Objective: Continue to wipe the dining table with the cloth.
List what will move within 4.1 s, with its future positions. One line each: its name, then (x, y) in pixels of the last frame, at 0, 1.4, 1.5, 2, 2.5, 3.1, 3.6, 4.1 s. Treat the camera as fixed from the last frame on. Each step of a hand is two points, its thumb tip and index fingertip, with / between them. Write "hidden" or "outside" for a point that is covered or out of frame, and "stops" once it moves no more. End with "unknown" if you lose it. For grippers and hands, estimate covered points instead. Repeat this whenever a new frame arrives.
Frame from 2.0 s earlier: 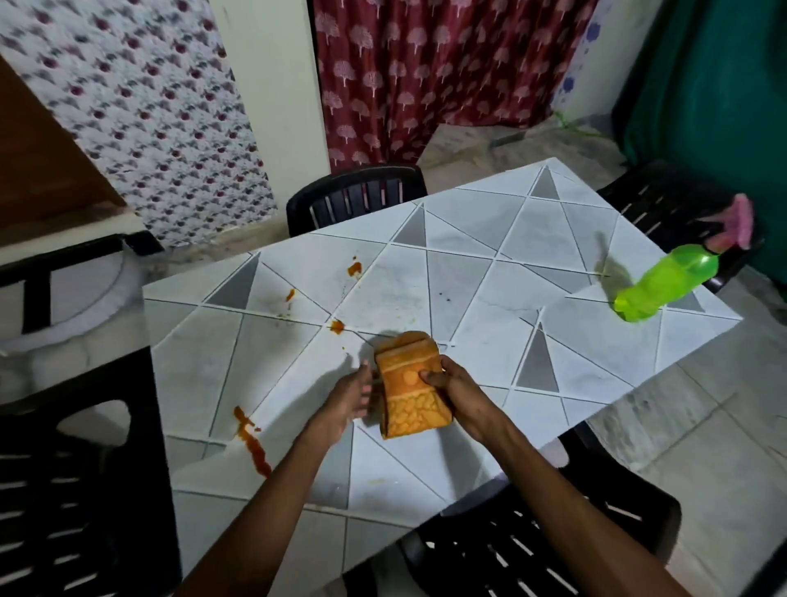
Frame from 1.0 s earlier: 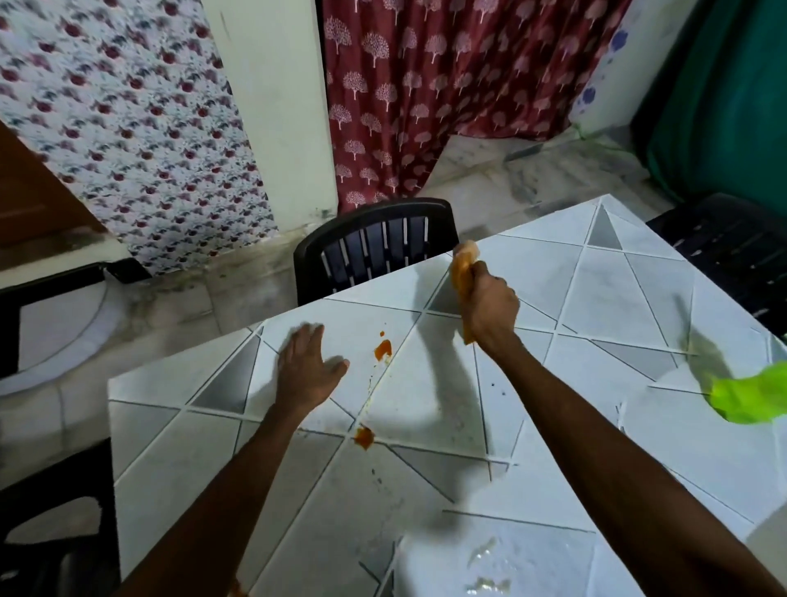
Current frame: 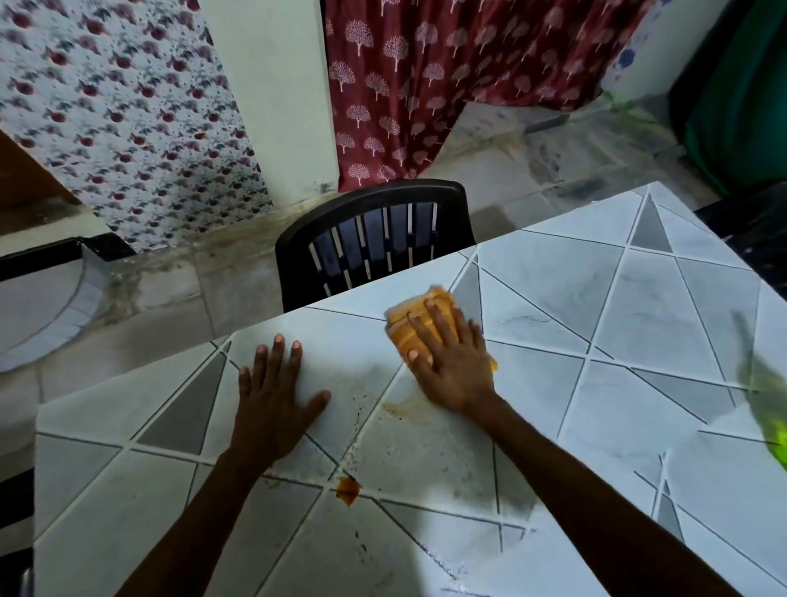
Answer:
orange cleaning cloth: (433, 334) (498, 361) (444, 389) (500, 383) (541, 408) (509, 498) (585, 547) outside
left hand: (325, 393)/(294, 342) (324, 393)/(293, 345) (325, 394)/(294, 346) (326, 394)/(294, 345) (327, 399)/(310, 359) (381, 448)/(358, 396) (433, 512)/(415, 452) (445, 543)/(431, 473)
right hand: (415, 353)/(417, 317) (473, 361)/(491, 329) (416, 409)/(428, 366) (472, 389)/(493, 355) (514, 409)/(537, 377) (480, 518)/(502, 468) (551, 549)/(579, 505) outside/(611, 551)

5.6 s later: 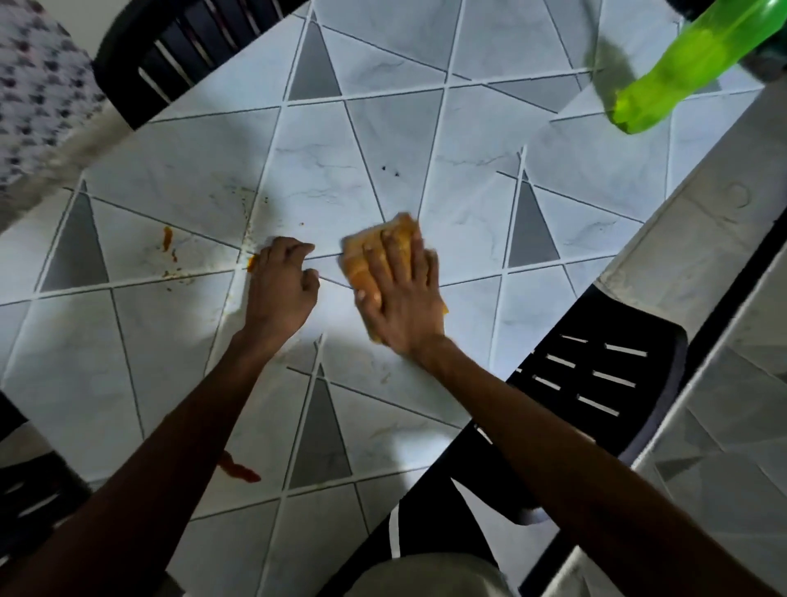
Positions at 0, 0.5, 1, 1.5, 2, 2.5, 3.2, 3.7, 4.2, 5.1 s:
orange cleaning cloth: (389, 273) (396, 304) (400, 370) (354, 371) (302, 324) (288, 295) (271, 324) (267, 343) (265, 354) (191, 274)
left hand: (308, 275)/(309, 250) (307, 306)/(307, 277) (311, 338)/(309, 306) (270, 361)/(258, 327) (210, 368)/(180, 343) (198, 367)/(163, 343) (159, 341)/(128, 315) (164, 341)/(133, 318) stops
right hand: (365, 288)/(377, 245) (376, 330)/(387, 285) (381, 396)/(387, 348) (339, 402)/(334, 355) (285, 355)/(285, 308) (264, 318)/(272, 270) (272, 353)/(253, 311) (271, 372)/(248, 331) (270, 385)/(248, 340) (177, 303)/(172, 256)

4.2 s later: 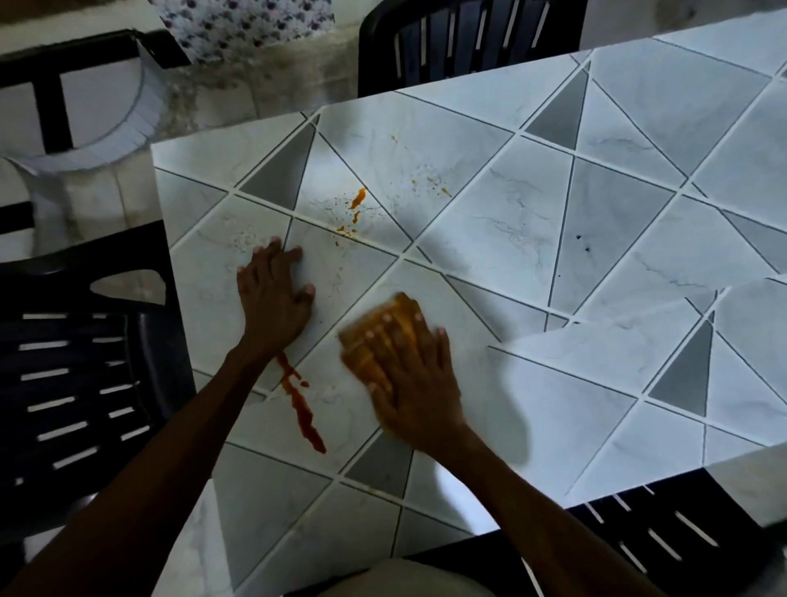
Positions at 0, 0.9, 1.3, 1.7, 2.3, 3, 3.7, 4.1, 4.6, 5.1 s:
orange cleaning cloth: (387, 348) (362, 243) (452, 309) (401, 305) (386, 236) (417, 209) (373, 239) (345, 211) (324, 141) (343, 173)
left hand: (310, 291)/(295, 252) (311, 287)/(296, 250) (309, 291)/(296, 253) (313, 288)/(290, 242) (314, 289)/(289, 212) (319, 292)/(291, 214) (316, 286)/(287, 210) (318, 286)/(284, 212) (251, 287)/(220, 251) (237, 298)/(203, 266)
right hand: (376, 377)/(381, 328) (339, 262)/(354, 218) (438, 334)/(444, 287) (384, 330)/(392, 280) (373, 260)/(376, 216) (401, 232)/(406, 191) (355, 259)/(362, 214) (327, 232)/(337, 186) (294, 153)/(315, 115) (316, 189)/(330, 145)

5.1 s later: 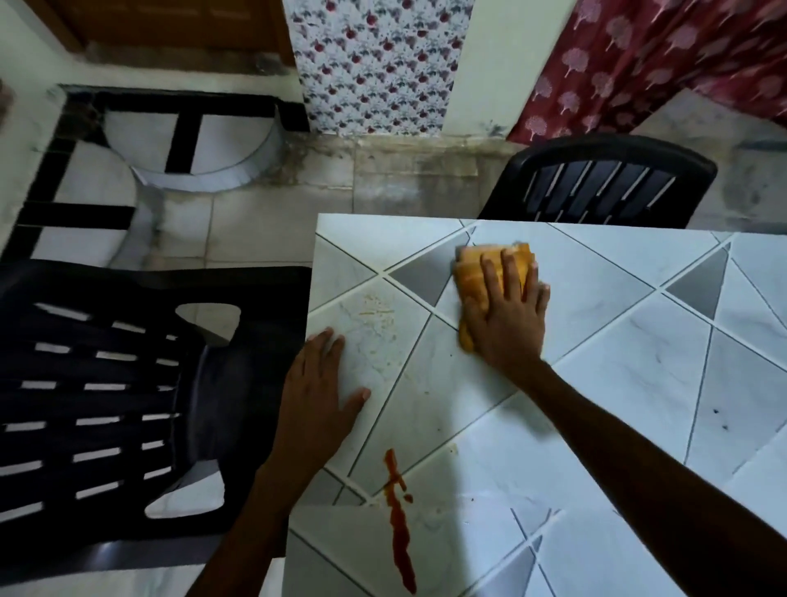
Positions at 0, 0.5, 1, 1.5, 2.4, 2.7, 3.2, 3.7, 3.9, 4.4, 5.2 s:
orange cleaning cloth: (496, 289) (417, 318) (353, 392) (361, 379) (491, 278) (362, 369) (399, 369) (598, 434) (481, 382) (656, 498) (696, 486)
left hand: (368, 386)/(337, 340) (321, 400)/(304, 372) (296, 429)/(308, 404) (298, 409)/(306, 391) (311, 408)/(305, 384) (310, 412)/(304, 384) (310, 421)/(304, 382) (354, 427)/(298, 393) (343, 423)/(296, 391) (360, 426)/(295, 394) (475, 459)/(441, 404)
right hand: (467, 297)/(486, 260) (407, 338)/(405, 292) (349, 427)/(336, 372) (345, 407)/(352, 351) (460, 280)/(489, 253) (352, 395)/(351, 342) (383, 394)/(389, 344) (563, 433)/(595, 400) (458, 397)/(475, 354) (626, 498)/(660, 466) (659, 473)/(702, 460)

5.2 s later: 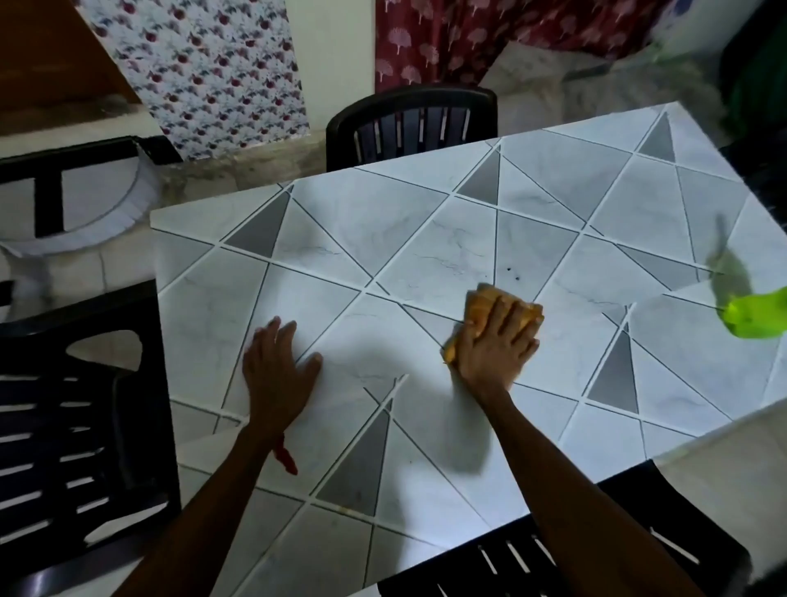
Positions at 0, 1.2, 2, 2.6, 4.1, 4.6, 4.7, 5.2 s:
orange cleaning cloth: (498, 322) (260, 317) (184, 359) (195, 352) (330, 474) (405, 378) (444, 402) (419, 401)
left hand: (320, 357)/(293, 329) (164, 433)/(166, 406) (148, 480)/(169, 455) (154, 468)/(172, 451) (231, 490)/(228, 444) stops
right hand: (469, 322)/(503, 304) (240, 329)/(251, 296) (159, 378)/(181, 333) (171, 370)/(191, 324) (316, 502)/(310, 450) (386, 391)/(405, 351) (419, 417)/(444, 379) (404, 415)/(419, 375)

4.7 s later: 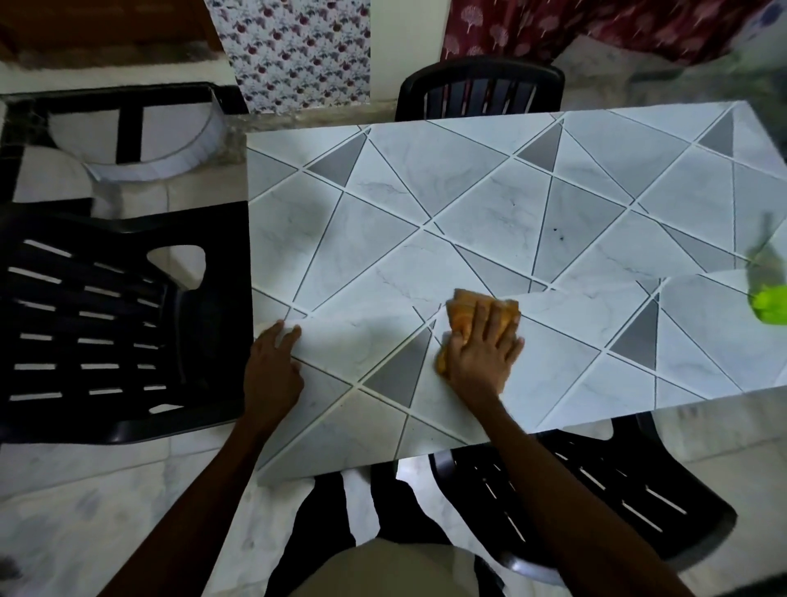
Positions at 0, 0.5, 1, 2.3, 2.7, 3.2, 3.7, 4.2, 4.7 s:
orange cleaning cloth: (480, 327) (457, 324) (437, 342) (379, 372) (288, 419) (291, 431) (492, 422) (526, 397) (450, 432)
left hand: (293, 369)/(294, 332) (292, 370)/(295, 332) (291, 371)/(295, 334) (245, 380)/(252, 354) (240, 411)/(251, 395) (230, 408)/(234, 391) (311, 434)/(306, 392) (371, 429)/(360, 385) (356, 430)/(353, 387)
right hand: (457, 335)/(481, 310) (444, 332)/(460, 303) (427, 353)/(434, 320) (370, 385)/(371, 349) (282, 444)/(274, 406) (282, 459)/(275, 423) (481, 428)/(486, 398) (538, 389)/(527, 372) (440, 428)/(414, 420)

